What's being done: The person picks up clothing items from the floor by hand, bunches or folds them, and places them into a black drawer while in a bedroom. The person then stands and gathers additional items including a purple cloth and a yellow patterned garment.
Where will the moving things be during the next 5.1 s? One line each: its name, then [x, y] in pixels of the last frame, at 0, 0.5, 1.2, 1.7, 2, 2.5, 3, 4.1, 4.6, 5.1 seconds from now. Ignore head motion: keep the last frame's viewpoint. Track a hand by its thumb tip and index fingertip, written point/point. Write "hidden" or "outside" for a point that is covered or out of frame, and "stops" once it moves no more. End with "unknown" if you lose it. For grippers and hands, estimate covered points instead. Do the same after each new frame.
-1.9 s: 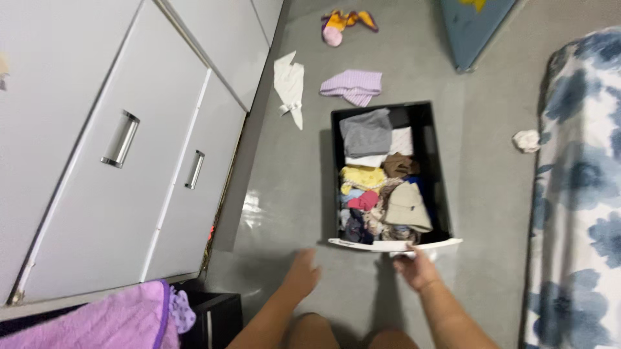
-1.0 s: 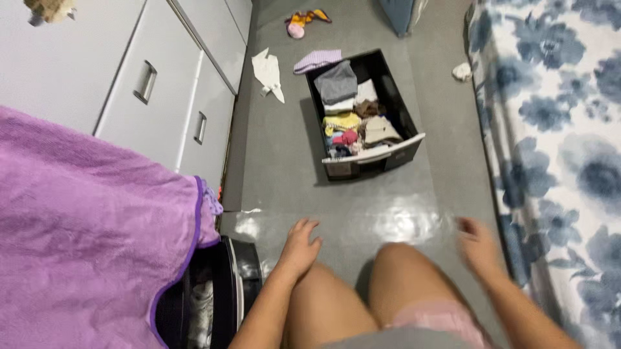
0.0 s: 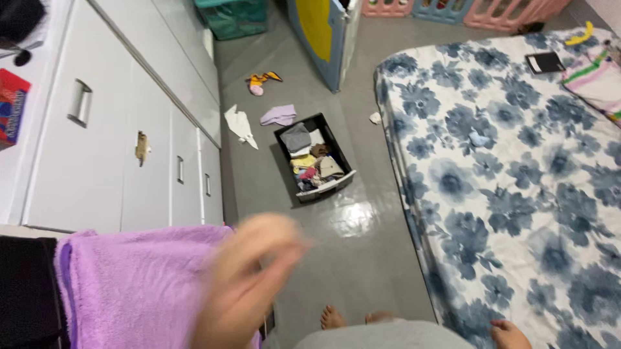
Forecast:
small white balled sock: [375, 118] [375, 118] [375, 118] [375, 118] [411, 104] [415, 126] [327, 143] [291, 188] stops
small light blue sock: [479, 140] [479, 140] [479, 140] [479, 140] [550, 156] [462, 130] [339, 151] [299, 177] stops
left hand: [291, 242]/[302, 235] [263, 96]/[253, 80] [369, 116]/[367, 114] [404, 120]/[401, 112] [414, 115]/[414, 100] [415, 114]/[417, 116] [334, 112]/[329, 119] [282, 75]/[282, 86] [289, 69]/[290, 80] [269, 99]/[268, 109]
right hand: [477, 320]/[478, 313] [437, 185]/[431, 181] [404, 101]/[401, 98] [465, 121]/[468, 117] [524, 142]/[547, 136] [456, 110]/[460, 103] [382, 83]/[374, 82] [270, 16]/[263, 21] [265, 11]/[262, 19] [271, 77]/[271, 82]

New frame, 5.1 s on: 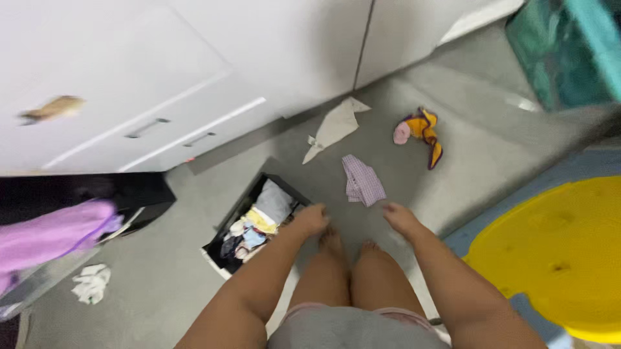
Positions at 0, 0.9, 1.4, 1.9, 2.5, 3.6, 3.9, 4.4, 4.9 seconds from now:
purple gingham cloth: [363, 181] [362, 166] [343, 166] [303, 182] outside outside outside hidden hidden
white knotted cloth: [337, 126] [346, 132] [348, 140] [298, 143] outside [31, 242] outside outside outside
yellow bib with purple trim: [425, 130] [425, 130] [417, 135] [347, 116] [219, 257] outside hidden hidden hidden
small pink cloth: [402, 134] [402, 134] [401, 142] [354, 131] [211, 269] hidden hidden hidden hidden
left hand: [328, 218]/[322, 210] [343, 156]/[336, 156] [345, 165]/[345, 154] [306, 187]/[309, 169] outside/[304, 335] outside outside outside unknown
right hand: [383, 212]/[383, 205] [368, 170]/[370, 165] [402, 154]/[421, 143] [363, 142]/[363, 135] [261, 234]/[254, 222] outside/[7, 231] outside outside outside

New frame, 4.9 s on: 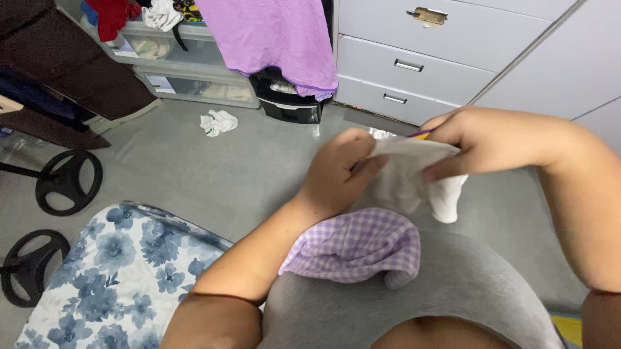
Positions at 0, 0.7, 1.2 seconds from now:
white knotted cloth: [415, 176] [362, 188] [358, 196]
yellow bib with purple trim: [421, 135] [389, 135] [398, 133]
left hand: [386, 164]/[375, 156] [372, 142]/[381, 136] [369, 163]/[368, 149]
right hand: [430, 182]/[426, 174] [434, 149]/[413, 94] [433, 127]/[434, 97]

